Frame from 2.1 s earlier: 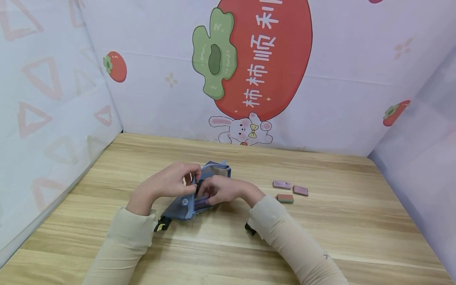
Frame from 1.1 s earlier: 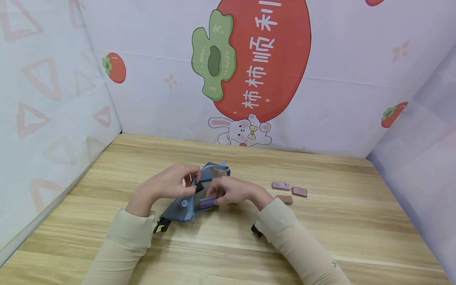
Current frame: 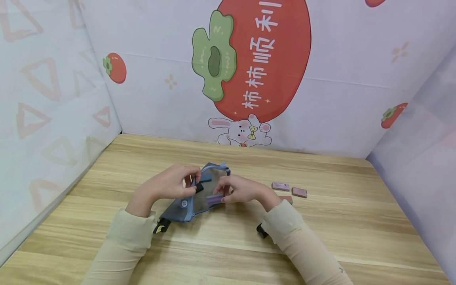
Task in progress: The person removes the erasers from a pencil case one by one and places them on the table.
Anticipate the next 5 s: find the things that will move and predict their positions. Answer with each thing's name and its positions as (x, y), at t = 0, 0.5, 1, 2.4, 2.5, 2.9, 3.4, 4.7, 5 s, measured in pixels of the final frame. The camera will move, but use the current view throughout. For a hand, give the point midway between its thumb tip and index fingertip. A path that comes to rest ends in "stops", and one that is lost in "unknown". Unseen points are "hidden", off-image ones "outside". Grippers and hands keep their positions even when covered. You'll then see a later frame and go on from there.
dark purple eraser: (215, 199) (219, 199) (225, 198) (239, 197) (241, 197) (245, 196) (254, 195) (280, 198) (284, 198)
right hand: (218, 199) (222, 198) (227, 197) (241, 197) (242, 198) (248, 197) (258, 196) (285, 200) (288, 200)

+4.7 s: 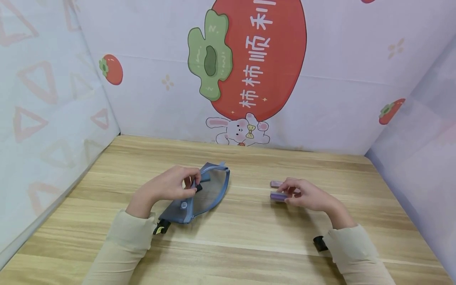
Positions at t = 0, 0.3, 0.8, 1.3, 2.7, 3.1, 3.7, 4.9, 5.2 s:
dark purple eraser: (279, 196) (282, 197) (290, 197) (293, 198) (302, 200) (303, 202) stops
right hand: (283, 199) (287, 199) (294, 199) (297, 199) (307, 201) (308, 203) (307, 205) (305, 201) (302, 198)

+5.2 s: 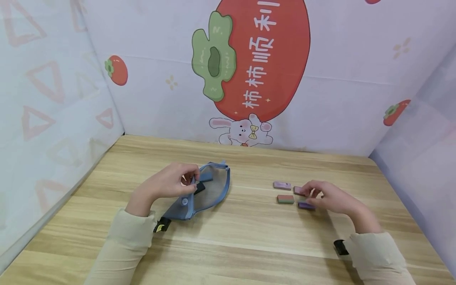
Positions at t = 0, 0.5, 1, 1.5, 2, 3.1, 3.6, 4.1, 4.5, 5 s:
right hand: (304, 199) (293, 192) (276, 189) (261, 188) (245, 187) (214, 190) (206, 190) (201, 189) (198, 188) (196, 188)

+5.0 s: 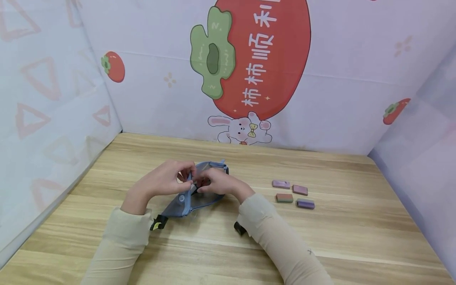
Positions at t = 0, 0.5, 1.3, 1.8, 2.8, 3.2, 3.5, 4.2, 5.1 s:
long white eraser: hidden (197, 197) (197, 197) (196, 197) (199, 197) (200, 193) (201, 193) (203, 192) (208, 192)
right hand: (194, 187) (195, 190) (196, 198) (195, 198) (199, 197) (202, 194) (204, 193) (207, 193) (213, 193)

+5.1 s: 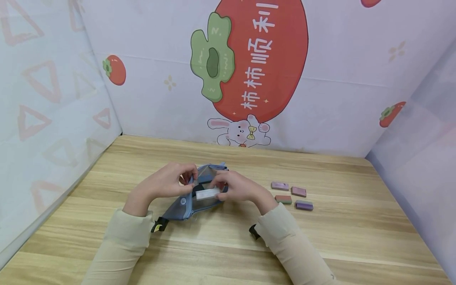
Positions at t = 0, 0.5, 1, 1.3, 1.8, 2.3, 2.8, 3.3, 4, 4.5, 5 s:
long white eraser: (207, 193) (213, 194) (221, 189) (228, 185) (236, 184) (241, 182) (249, 177) (258, 174) (272, 170) (277, 171) (285, 173)
right hand: (213, 194) (218, 195) (226, 192) (233, 188) (240, 187) (246, 184) (255, 180) (263, 177) (278, 174) (283, 175) (291, 177)

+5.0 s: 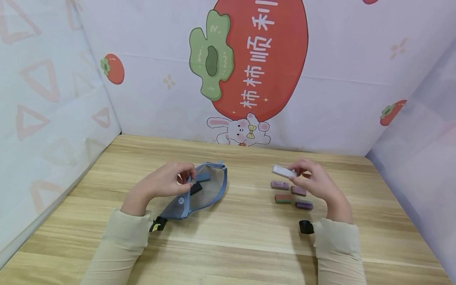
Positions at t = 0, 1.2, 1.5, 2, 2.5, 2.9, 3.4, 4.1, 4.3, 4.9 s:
long white eraser: (285, 172) (313, 181) (318, 185) (327, 189) (328, 193) (326, 195) (322, 199) stops
right hand: (291, 176) (319, 186) (325, 189) (335, 192) (337, 197) (333, 199) (329, 202) (328, 199) (328, 194) (323, 184)

